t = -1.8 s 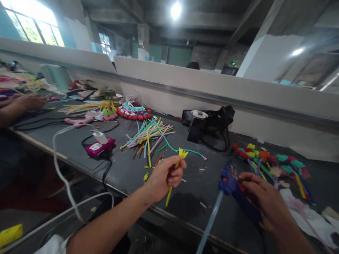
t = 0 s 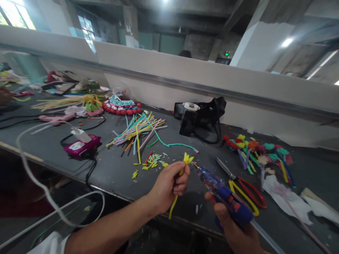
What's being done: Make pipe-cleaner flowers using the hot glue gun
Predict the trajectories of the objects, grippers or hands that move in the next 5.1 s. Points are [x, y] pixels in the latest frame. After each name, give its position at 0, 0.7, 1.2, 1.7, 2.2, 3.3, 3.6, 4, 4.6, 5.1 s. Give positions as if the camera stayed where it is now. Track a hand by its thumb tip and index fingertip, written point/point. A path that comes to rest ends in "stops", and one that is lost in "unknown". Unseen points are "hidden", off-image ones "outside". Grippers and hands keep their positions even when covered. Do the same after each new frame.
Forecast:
yellow pipe-cleaner flower with stem: [186, 162] [187, 164] [188, 164] [188, 163] [171, 150] [160, 152] [165, 156] [170, 157] [161, 155] [160, 156]
blue hot glue gun: [225, 195] [225, 197] [225, 198] [225, 200] [207, 187] [196, 201] stops
small yellow pipe-cleaner petal: hidden hidden hidden hidden hidden [166, 168] [172, 167] [177, 171] stops
left hand: [185, 163]/[186, 174] [187, 165]/[186, 177] [187, 165]/[187, 176] [187, 165]/[185, 176] [170, 152]/[169, 162] [159, 153]/[159, 162] [167, 158]/[166, 166] [175, 173]/[174, 170] [177, 164]/[171, 166] [179, 166]/[171, 168]
right hand: [215, 204]/[209, 201] [215, 203]/[214, 211] [209, 204]/[214, 213] [209, 202]/[214, 212] [208, 188]/[210, 185] [168, 174]/[166, 176] [177, 171]/[176, 173] [182, 176]/[181, 178] [183, 172]/[183, 176] [187, 171]/[190, 181]

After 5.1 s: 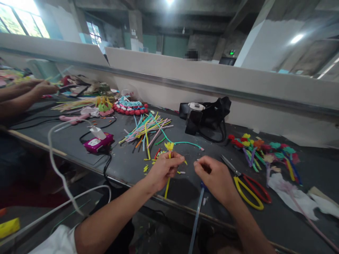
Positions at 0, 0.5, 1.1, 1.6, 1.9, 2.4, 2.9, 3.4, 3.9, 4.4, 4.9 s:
yellow pipe-cleaner flower with stem: [170, 150] [181, 155] [189, 160] [190, 161] [191, 162] [192, 162] [194, 164] [197, 174] [197, 178] [198, 181] [199, 182]
small yellow pipe-cleaner petal: [186, 162] [192, 160] [194, 160] hidden hidden hidden hidden hidden hidden hidden hidden
left hand: [187, 159]/[180, 161] [186, 160]/[186, 164] [189, 163]/[188, 172] [190, 166]/[188, 174] [190, 165]/[188, 174] [193, 165]/[191, 174] [195, 169]/[195, 178] [196, 175]/[195, 184] [197, 179]/[194, 187] [196, 184]/[204, 186] [199, 186]/[203, 187]
right hand: [195, 164]/[198, 173] [196, 161]/[195, 163] [198, 163]/[197, 165] [198, 163]/[197, 166] [198, 164]/[197, 164] [200, 164]/[198, 165] [204, 168]/[202, 165] [209, 181]/[207, 175] [207, 180]/[205, 180] [215, 181]/[213, 176] [209, 180]/[207, 179]

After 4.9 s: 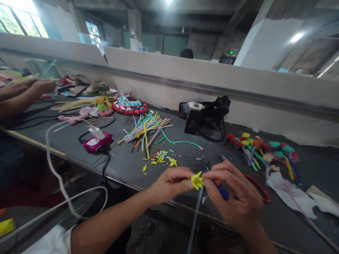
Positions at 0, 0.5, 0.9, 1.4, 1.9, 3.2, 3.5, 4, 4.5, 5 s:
yellow pipe-cleaner flower with stem: [197, 181] [198, 181] [198, 182] [194, 167] [194, 163] [198, 171] [200, 178] [200, 187] [200, 185] [198, 188]
left hand: [197, 185]/[201, 186] [197, 186]/[201, 187] [197, 186]/[201, 187] [193, 174]/[193, 174] [190, 167]/[195, 175] [195, 176]/[198, 182] [196, 182]/[199, 188] [197, 189]/[203, 192] [196, 186]/[201, 190] [194, 185]/[195, 195]
right hand: [207, 179]/[205, 178] [206, 181]/[203, 176] [205, 180]/[202, 180] [214, 178]/[212, 173] [205, 175]/[206, 167] [214, 173]/[211, 169] [210, 173]/[206, 169] [207, 180]/[203, 182] [208, 180]/[198, 175] [204, 180]/[199, 182]

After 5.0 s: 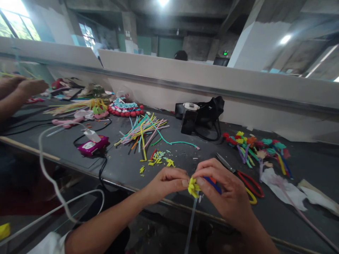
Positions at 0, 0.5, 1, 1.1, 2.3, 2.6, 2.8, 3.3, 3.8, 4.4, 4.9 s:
yellow pipe-cleaner flower with stem: [193, 187] [190, 184] [187, 176] [187, 176] [189, 167] [191, 169] [190, 169] [190, 168] [189, 168] [187, 165] [186, 164]
left hand: [189, 184]/[190, 194] [186, 181]/[188, 186] [184, 178]/[185, 179] [184, 177]/[185, 178] [188, 173]/[185, 173] [190, 176]/[186, 175] [190, 176]/[187, 175] [188, 173]/[185, 172] [189, 176]/[186, 175] [185, 168]/[183, 171] [184, 167]/[186, 171]
right hand: [199, 179]/[194, 181] [203, 177]/[201, 179] [227, 169]/[226, 186] [227, 169]/[225, 187] [197, 173]/[197, 171] [199, 173]/[197, 173] [200, 172]/[198, 174] [196, 173]/[197, 164] [197, 172]/[197, 172] [196, 172]/[198, 166] [197, 170]/[196, 165]

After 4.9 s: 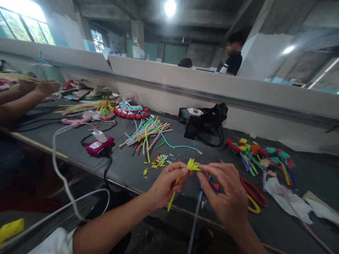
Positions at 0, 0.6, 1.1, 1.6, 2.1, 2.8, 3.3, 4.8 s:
yellow pipe-cleaner flower with stem: [191, 167] [191, 167] [191, 166] [192, 170] [193, 171] [185, 173] [181, 220] [175, 225]
left hand: [189, 170]/[190, 174] [189, 169]/[195, 177] [191, 169]/[196, 179] [192, 174]/[196, 183] [192, 175]/[195, 188] [182, 176]/[192, 192] [176, 224]/[186, 224] outside
right hand: [202, 174]/[201, 169] [202, 172]/[201, 168] [202, 172]/[201, 167] [203, 174]/[202, 173] [203, 174]/[202, 173] [211, 183]/[212, 177] [199, 237]/[195, 232] outside/[190, 238]

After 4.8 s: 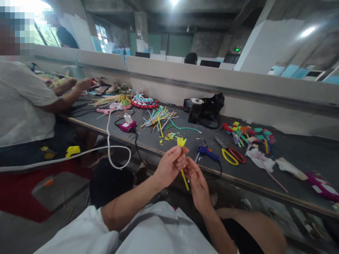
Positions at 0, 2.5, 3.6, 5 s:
yellow pipe-cleaner flower with stem: [181, 146] [173, 124] [196, 128] [191, 123]
left hand: [182, 148]/[188, 152] [175, 127]/[174, 130] [196, 129]/[193, 134] [191, 125]/[192, 128]
right hand: [193, 172]/[189, 159] [200, 176]/[195, 169] [196, 131]/[194, 134] [208, 129]/[206, 134]

